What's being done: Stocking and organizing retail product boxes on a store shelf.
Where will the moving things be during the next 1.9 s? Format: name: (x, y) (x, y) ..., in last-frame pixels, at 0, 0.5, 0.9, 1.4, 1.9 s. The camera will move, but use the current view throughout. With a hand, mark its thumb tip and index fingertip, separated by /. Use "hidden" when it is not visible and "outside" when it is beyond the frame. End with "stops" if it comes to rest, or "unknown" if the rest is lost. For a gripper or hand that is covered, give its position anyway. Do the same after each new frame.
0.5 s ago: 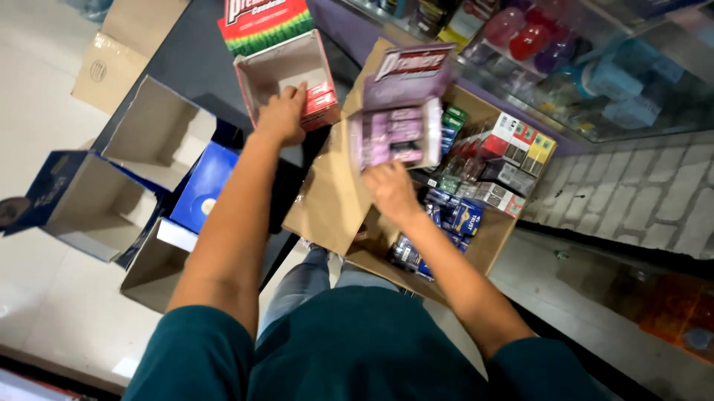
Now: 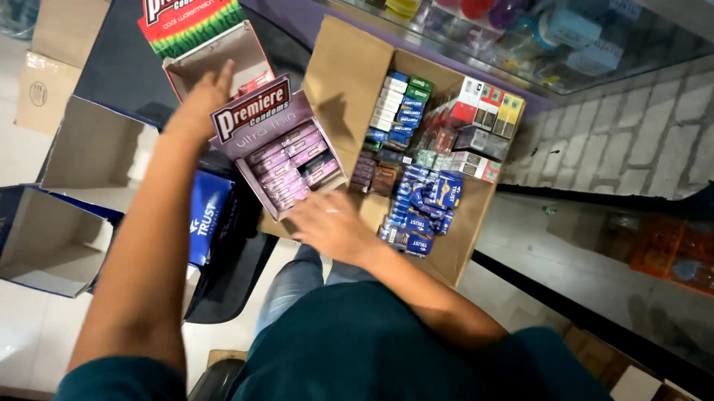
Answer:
purple Premiere Ultra Thin display box: (283, 158) (288, 128) (294, 150) (290, 127) (275, 134)
bunch of small pink condom packs: (363, 172) (363, 172) (376, 188) (376, 178) (362, 177)
left hand: (229, 106)/(226, 62) (281, 155)/(281, 147) (321, 178)/(319, 181) (317, 162)/(319, 143) (299, 159)/(305, 157)
right hand: (302, 233)/(298, 211) (371, 196)/(368, 193) (368, 208)/(367, 196) (359, 206)/(360, 188) (358, 195)/(373, 168)

